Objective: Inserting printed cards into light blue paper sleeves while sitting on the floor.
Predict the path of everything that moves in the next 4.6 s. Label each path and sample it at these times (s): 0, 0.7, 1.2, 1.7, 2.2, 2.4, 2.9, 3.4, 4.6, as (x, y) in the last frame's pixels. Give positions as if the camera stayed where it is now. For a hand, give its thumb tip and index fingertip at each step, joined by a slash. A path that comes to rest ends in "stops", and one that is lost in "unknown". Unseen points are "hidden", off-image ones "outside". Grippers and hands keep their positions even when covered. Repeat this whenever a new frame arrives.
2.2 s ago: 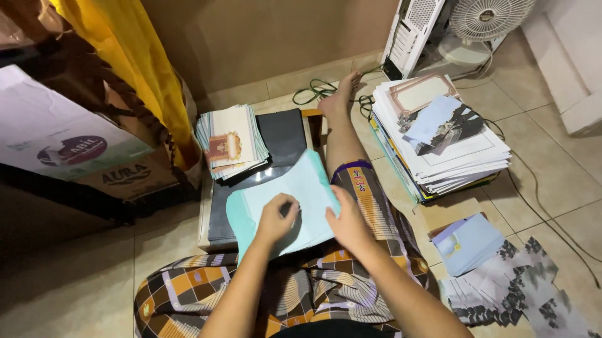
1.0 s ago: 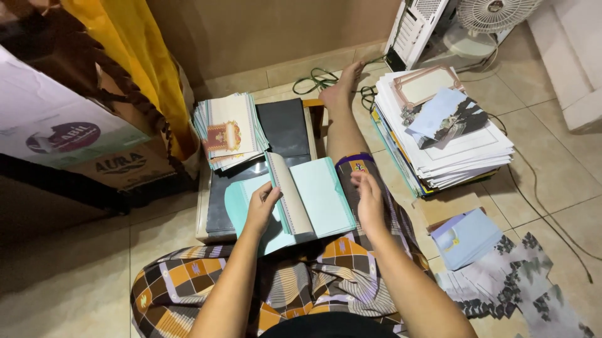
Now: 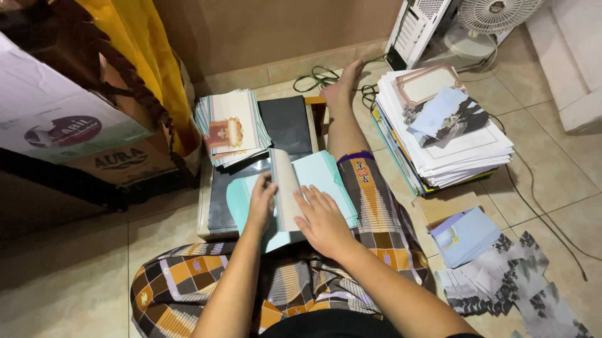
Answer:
folded cream and turquoise printed cards (bundle): (286, 192) (277, 203) (278, 207) (277, 206) (278, 206) (277, 204) (281, 212) (278, 202) (279, 206)
left hand: (275, 184)/(277, 173) (290, 189)/(284, 171) (285, 190)/(282, 170) (283, 190)/(280, 171) (283, 188)/(278, 170) (282, 186)/(278, 169) (286, 195)/(282, 176) (285, 194)/(281, 174) (280, 204)/(277, 182)
right hand: (295, 218)/(295, 191) (307, 238)/(292, 211) (314, 221)/(294, 199) (306, 211)/(293, 193) (296, 194)/(287, 177) (303, 210)/(293, 191) (296, 207)/(289, 188) (290, 189)/(285, 171) (302, 223)/(308, 210)

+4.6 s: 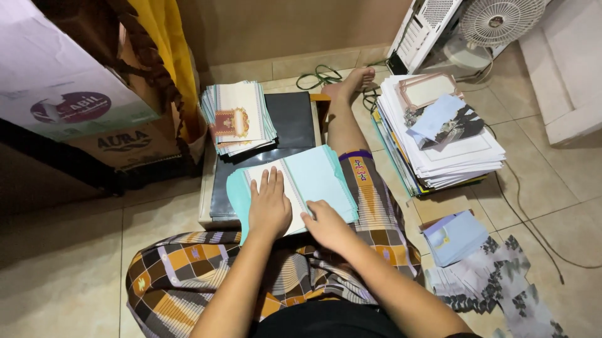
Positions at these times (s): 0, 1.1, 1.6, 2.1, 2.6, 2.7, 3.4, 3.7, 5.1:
folded cream and turquoise printed cards (bundle): (280, 197) (293, 196) (283, 200) (284, 198) (285, 202) (284, 201) (286, 202) (287, 201) (298, 197)
left hand: (282, 195)/(279, 173) (284, 190)/(281, 165) (294, 189)/(294, 171) (291, 183)/(285, 165) (291, 185)/(284, 167) (289, 183)/(283, 164) (298, 182)/(293, 163) (288, 197)/(283, 180) (307, 196)/(314, 189)
right hand: (304, 215)/(308, 203) (319, 202)/(315, 186) (316, 213)/(300, 192) (315, 210)/(301, 192) (312, 199)/(299, 179) (315, 208)/(302, 188) (314, 209)/(308, 190) (301, 197)/(294, 177) (328, 211)/(318, 184)

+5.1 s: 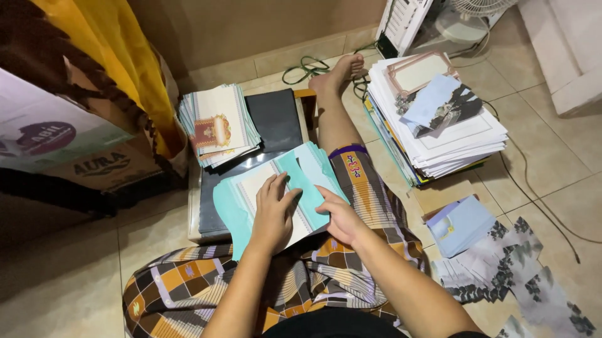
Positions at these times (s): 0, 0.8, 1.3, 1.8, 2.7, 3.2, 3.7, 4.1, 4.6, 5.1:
left hand: (294, 200)/(301, 192) (286, 194)/(283, 174) (282, 185)/(278, 165) (282, 185)/(279, 164) (279, 185)/(271, 165) (280, 186)/(274, 167) (283, 192)/(276, 172) (282, 192)/(272, 172) (285, 188)/(277, 169) (286, 189)/(281, 169)
right hand: (319, 212)/(307, 185) (307, 212)/(292, 197) (306, 206)/(289, 188) (305, 202)/(288, 182) (301, 201)/(283, 183) (294, 194)/(281, 176) (292, 188)/(280, 170) (298, 198)/(283, 180) (304, 207)/(290, 190) (303, 201)/(291, 183)

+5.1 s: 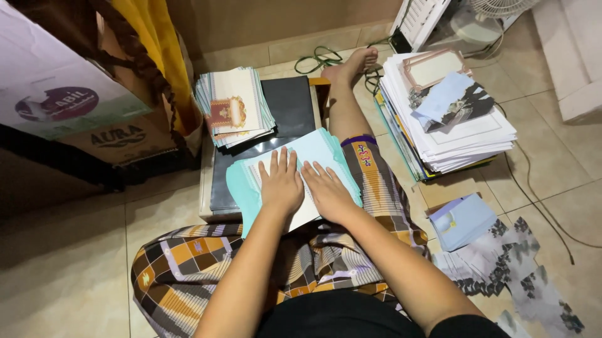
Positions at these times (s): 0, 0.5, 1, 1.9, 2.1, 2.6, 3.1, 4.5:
right hand: (313, 187)/(302, 169) (309, 179)/(300, 160) (309, 180)/(300, 161) (314, 185)/(299, 167) (306, 177)/(296, 157) (307, 179)/(297, 159) (310, 188)/(298, 169) (300, 166)/(288, 149)

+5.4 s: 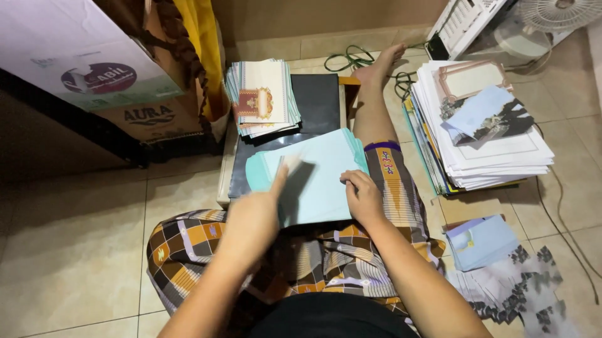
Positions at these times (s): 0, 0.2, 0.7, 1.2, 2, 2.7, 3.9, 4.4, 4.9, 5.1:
stack of light blue paper sleeves: (309, 181) (313, 182) (309, 180) (311, 182) (303, 176) (311, 171) (317, 170) stops
folded cream and turquoise printed cards (bundle): (284, 176) (268, 85) (258, 94) stops
folded cream and turquoise printed cards (bundle): hidden hidden hidden hidden hidden hidden (313, 155) (315, 163) (302, 171) (306, 175)
left hand: (263, 208)/(285, 164) (261, 168)/(273, 131) (315, 149)/(314, 135) (278, 171)/(270, 150) (261, 183)/(243, 166) (301, 176)/(301, 157) (299, 154)/(313, 161) (299, 160)/(305, 152) (279, 147)/(269, 128) (308, 154)/(296, 139)
right hand: (350, 182)/(340, 181) (351, 180)/(341, 179) (367, 175)/(365, 166) (356, 178)/(357, 173) (354, 176)/(356, 165) (360, 178)/(363, 164) (325, 200)/(314, 174) (365, 175)/(356, 152) (328, 182)/(325, 160) (331, 184)/(326, 163)

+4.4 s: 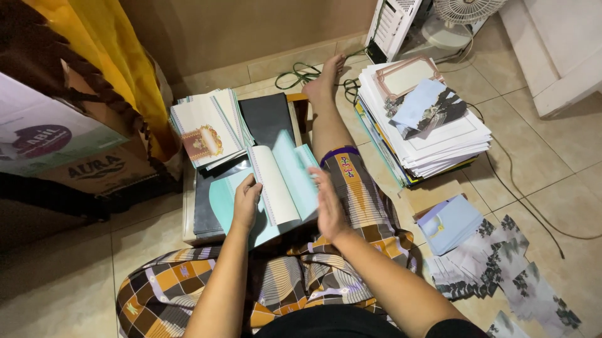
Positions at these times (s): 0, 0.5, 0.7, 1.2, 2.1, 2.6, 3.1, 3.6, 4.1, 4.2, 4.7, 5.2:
folded cream and turquoise printed cards (bundle): (274, 186) (263, 196) (266, 199) stops
left hand: (260, 186)/(265, 176) (236, 177)/(223, 161) (263, 179)/(249, 167) (272, 189)/(271, 169) (267, 184)/(266, 166) (267, 189)/(264, 169) (268, 188)/(264, 168) (274, 196)/(271, 176) (271, 192)/(267, 172) stops
right hand: (318, 189)/(306, 168) (289, 202)/(283, 181) (293, 203)/(285, 183) (296, 215)/(278, 196) (289, 207)/(276, 190) (283, 198)/(271, 180) (282, 194)/(271, 176) (284, 200)/(275, 180) (287, 203)/(274, 186) (282, 196)/(271, 178) (281, 192)/(270, 173) (287, 201)/(277, 182)

